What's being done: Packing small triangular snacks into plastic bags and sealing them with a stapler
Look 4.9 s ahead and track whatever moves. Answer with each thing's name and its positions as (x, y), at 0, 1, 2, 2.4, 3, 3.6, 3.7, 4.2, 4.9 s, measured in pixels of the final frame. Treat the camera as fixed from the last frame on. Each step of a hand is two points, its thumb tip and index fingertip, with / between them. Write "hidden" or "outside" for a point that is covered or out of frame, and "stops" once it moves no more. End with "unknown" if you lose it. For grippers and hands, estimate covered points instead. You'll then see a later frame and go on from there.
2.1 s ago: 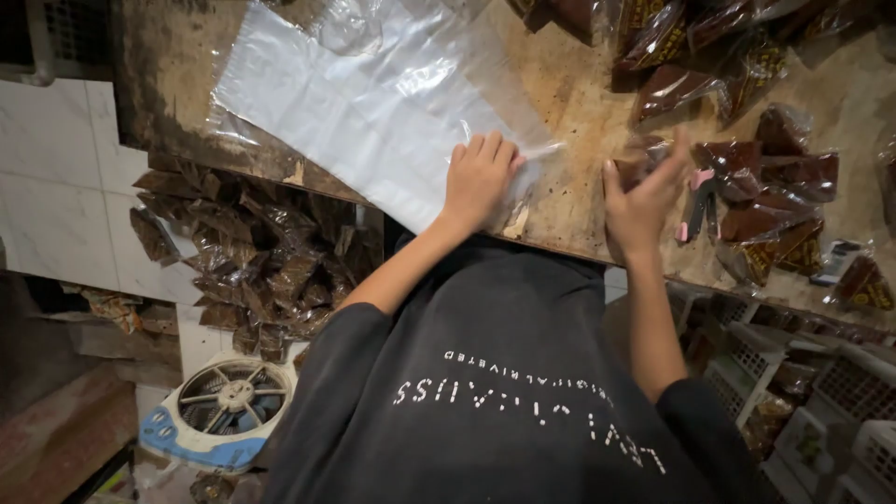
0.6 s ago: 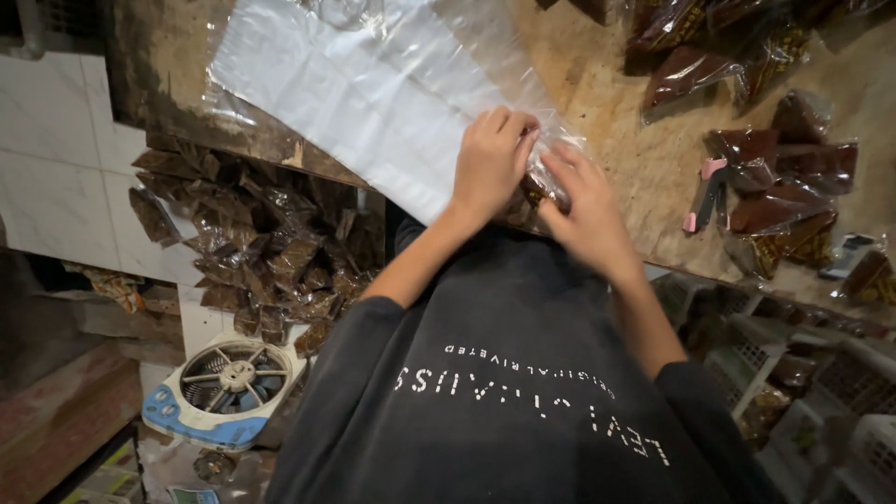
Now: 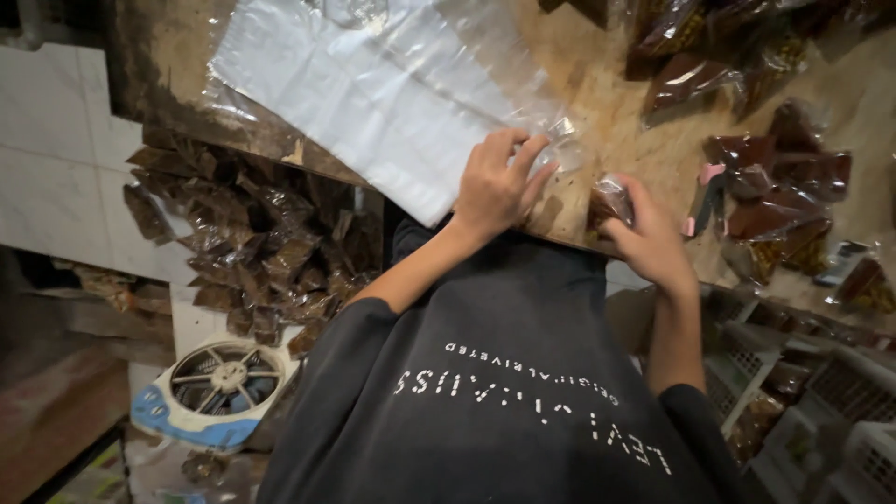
clear plastic bag: (497, 91) (501, 103) (513, 89) (494, 84) (522, 69) (508, 102) (508, 102) (494, 80) (507, 74)
wrapped brown triangular snack: (610, 203) (535, 142) (547, 100) (549, 115) (533, 69) (519, 89) (516, 92) (505, 108) (502, 70)
wrapped brown triangular snack: (689, 83) (689, 83) (638, 128) (575, 164) (551, 88) (547, 134) (547, 134) (541, 112) (532, 82)
wrapped brown triangular snack: hidden hidden hidden hidden hidden (645, 16) (620, 19) (647, 66) (556, 121)
left hand: (552, 162)/(545, 136) (545, 185)/(541, 178) (548, 153)/(574, 90) (575, 194)/(576, 126) (547, 137)/(553, 137) (583, 62)/(575, 45) (574, 6)/outside (590, 175)/(591, 103) (556, 172)/(553, 163)
right hand: (606, 223)/(609, 172) (617, 160)/(562, 170) (618, 163)/(651, 117) (567, 197)/(585, 137) (570, 164)/(573, 154) (627, 45)/(626, 58) (609, 42)/outside (603, 61)/(714, 12) (566, 135)/(571, 124)

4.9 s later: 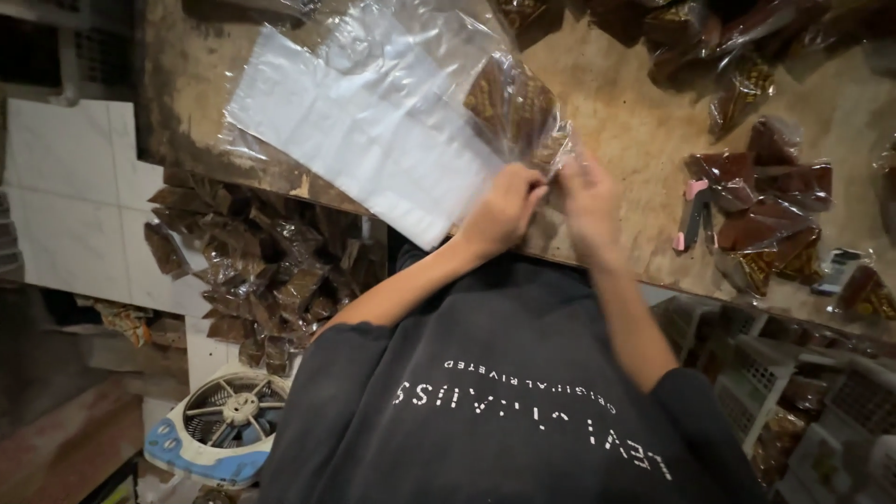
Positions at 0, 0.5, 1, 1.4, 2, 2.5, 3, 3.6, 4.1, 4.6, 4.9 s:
clear plastic bag: (497, 98) (478, 107) (478, 107) (491, 92) (469, 66) (473, 68) (491, 91) (483, 69) (487, 80) (500, 91) (511, 114)
wrapped brown triangular snack: (493, 95) (482, 94) (468, 93) (460, 71) (437, 27) hidden hidden hidden hidden hidden hidden
wrapped brown triangular snack: (521, 105) (510, 105) (499, 106) (500, 82) (471, 45) hidden hidden hidden hidden hidden hidden
wrapped brown triangular snack: hidden hidden (590, 108) (593, 205) (501, 110) (478, 71) (511, 111) (503, 97) (505, 98) (514, 96) (519, 114)
wrapped brown triangular snack: hidden hidden (618, 73) (595, 67) (595, 67) (595, 67) (635, 55) (679, 42) (579, 210) (562, 149) (549, 160)
left hand: (548, 188)/(545, 180) (513, 93)/(537, 59) (583, 125)/(593, 96) (555, 174)/(544, 116) (525, 150)/(524, 129) (467, 121)/(473, 128) (531, 197)/(525, 169) (626, 108)/(635, 64) (538, 189)/(538, 187) (565, 200)/(563, 196) (582, 233)/(582, 228)
right hand: (556, 153)/(562, 143) (667, 83)/(690, 85) (593, 91)/(616, 61) (587, 207)/(597, 173) (549, 148)/(551, 125) (559, 104)/(571, 89) unknown

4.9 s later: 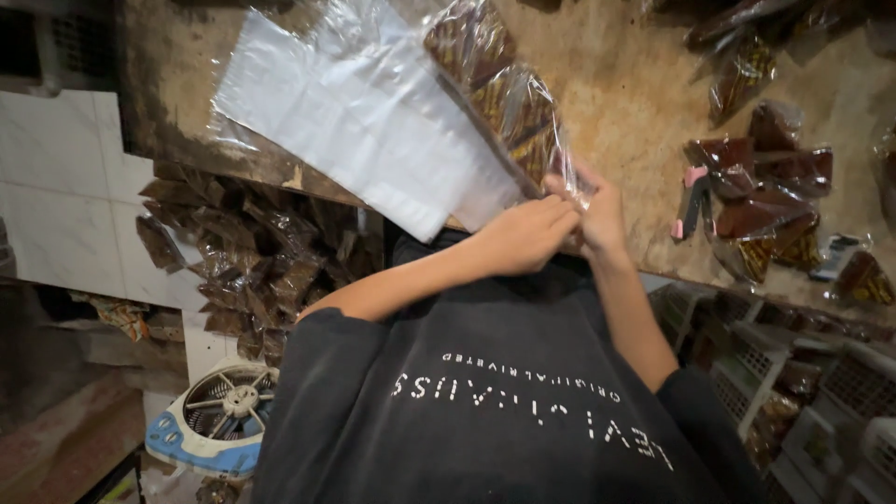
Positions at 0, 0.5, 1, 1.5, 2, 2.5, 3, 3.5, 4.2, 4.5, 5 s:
pink and black stapler: (689, 202) (689, 202) (689, 202) hidden hidden hidden (758, 159) (667, 176) (668, 153) (642, 239) (642, 239)
clear plastic bag: (504, 105) (589, 144) (624, 179) (588, 208) (596, 195) (595, 196) (619, 178) (588, 179) (508, 166) (113, 182) hidden
wrapped reddish-brown triangular snack: (722, 164) (722, 164) (722, 164) (722, 164) (722, 164) (722, 164) (722, 164) (722, 164) (722, 164) (722, 164) (574, 139)
left hand: (576, 225)/(576, 220) (614, 201)/(648, 112) (610, 195)/(623, 159) (599, 225)/(583, 208) (626, 209)/(613, 143) (599, 209)/(604, 175) (629, 179)/(621, 171) (624, 185)/(616, 179) (507, 159)/(513, 133) (292, 134)/(206, 131) (495, 154)/(482, 158)
right hand: (548, 179)/(561, 161) (707, 172)/(685, 146) (674, 227)/(708, 184) (631, 214)/(674, 178) (614, 205)/(627, 192) (668, 158)/(660, 173) (825, 155)/(722, 143) (713, 194)/(656, 164) (713, 126)/(666, 133) (723, 169)/(806, 187) (601, 124)/(650, 100)

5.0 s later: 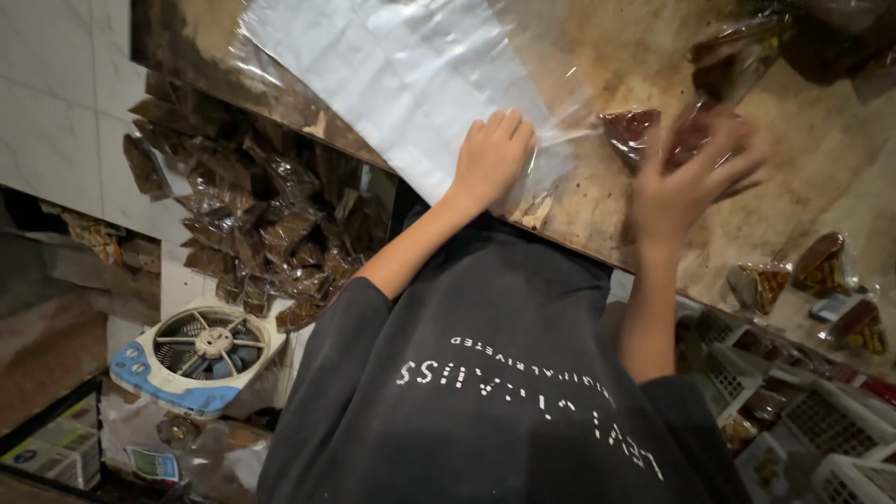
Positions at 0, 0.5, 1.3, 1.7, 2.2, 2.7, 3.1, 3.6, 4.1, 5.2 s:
clear plastic bag: (497, 91) (508, 94) (497, 84) (509, 81) (524, 64) (521, 71) (517, 75) (529, 93) (518, 84) (543, 86)
wrapped reddish-brown triangular snack: (630, 136) (592, 147) hidden hidden hidden hidden hidden hidden hidden hidden
wrapped brown triangular snack: hidden (749, 169) (736, 164) (618, 178) (663, 198) (675, 166) (635, 188) (592, 145) hidden (591, 112)
wrapped reddish-brown triangular snack: (693, 137) (757, 148) (757, 148) (757, 148) (757, 148) (757, 148) (757, 148) (757, 148) (761, 135) (616, 166)
left hand: (537, 136)/(522, 138) (549, 144)/(534, 142) (545, 196)/(537, 168) (559, 167)/(543, 141) (587, 146)/(576, 121) (576, 159)/(559, 149) (558, 149)/(556, 149) (584, 183)/(587, 175) (707, 110)/(711, 61) (586, 196)/(615, 120)
right hand: (659, 125)/(716, 110) (574, 190)/(613, 142) (681, 175)/(805, 145) (594, 169)/(637, 150) (630, 186)/(719, 171) (638, 159)/(713, 152) (620, 199)/(656, 159) (589, 169)/(605, 143) (684, 144)/(705, 131) (597, 188)/(625, 138)

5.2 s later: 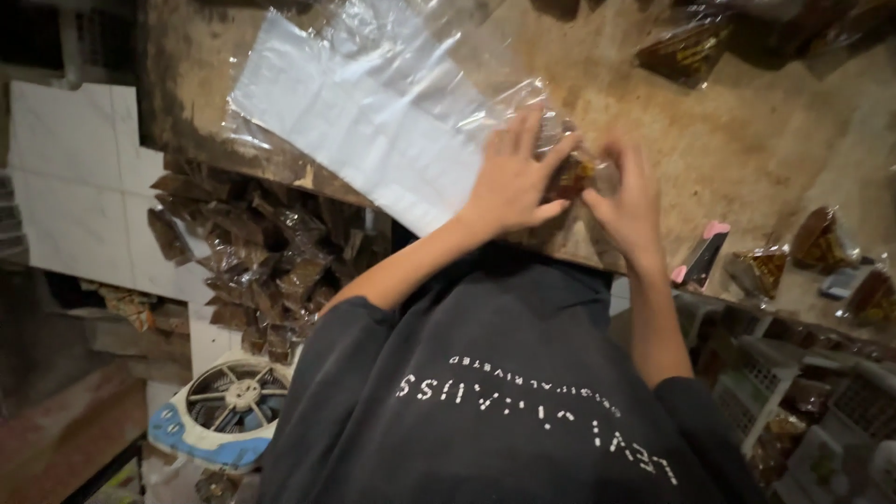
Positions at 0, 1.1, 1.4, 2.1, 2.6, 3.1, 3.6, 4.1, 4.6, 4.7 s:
clear plastic bag: (497, 112) (513, 118) (513, 118) (505, 83) (511, 85) (509, 79) (506, 80) (515, 99) (506, 86) (515, 136)
wrapped brown triangular snack: (539, 129) (526, 127) (526, 127) (505, 88) (510, 90) (515, 82) (506, 83) (496, 97) (485, 79) (485, 78)
wrapped reddish-brown triangular snack: (571, 174) (534, 156) (533, 140) (531, 99) (536, 87) (535, 87) (533, 90) hidden hidden hidden
wrapped brown triangular snack with yellow label: (683, 53) (656, 29) (649, 83) (625, 144) (573, 152) (629, 134) (610, 163) (552, 128) (530, 105) (531, 151)
left hand: (560, 205)/(570, 131) outside (565, 29)/outside (522, 154)/(528, 147) (567, 139)/(577, 115) (564, 167)/(562, 115) (528, 155)/(528, 151) (565, 178)/(561, 174) (570, 157)/(565, 134) (544, 23)/outside
right hand: (566, 197)/(582, 146) (669, 75)/(669, 22) (650, 59)/(652, 57) (603, 174)/(647, 127) (594, 205)/(620, 104) (593, 143)/(676, 110) (587, 195)/(620, 151) (565, 161)/(577, 139) (642, 175)/(635, 156) (763, 14)/(770, 28)

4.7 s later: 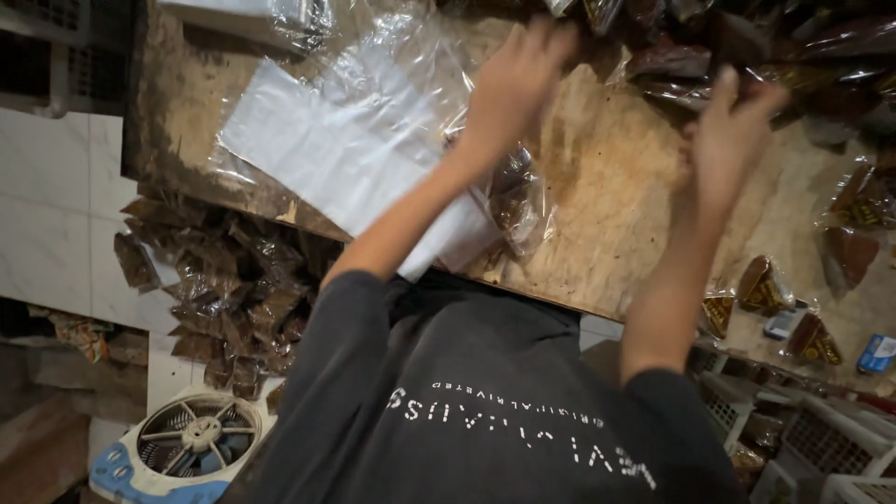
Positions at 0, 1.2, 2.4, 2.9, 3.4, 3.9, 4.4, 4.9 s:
clear plastic bag: (501, 175) (504, 131) (477, 91) (477, 91) (477, 91) (477, 91) (477, 91) (473, 112)
wrapped brown triangular snack with yellow label: (515, 189) (520, 136) hidden hidden hidden hidden hidden hidden
wrapped brown triangular snack: hidden (571, 199) (507, 131) (507, 131) (507, 131) (507, 131) (507, 131) (491, 140)
left hand: (530, 77)/(568, 35) (558, 235)/(558, 181) (499, 142)/(526, 99) (500, 158)/(527, 106) (501, 155)/(526, 110) (491, 153)/(522, 108) (494, 151)/(523, 111) (526, 226)/(533, 196)
right hand: (718, 84)/(725, 96) (546, 207)/(575, 181) (640, 71)/(656, 56) (670, 87)/(701, 83) (705, 91)/(751, 50) (813, 41)/(859, 41) (693, 79)/(783, 36) (586, 153)/(643, 122)

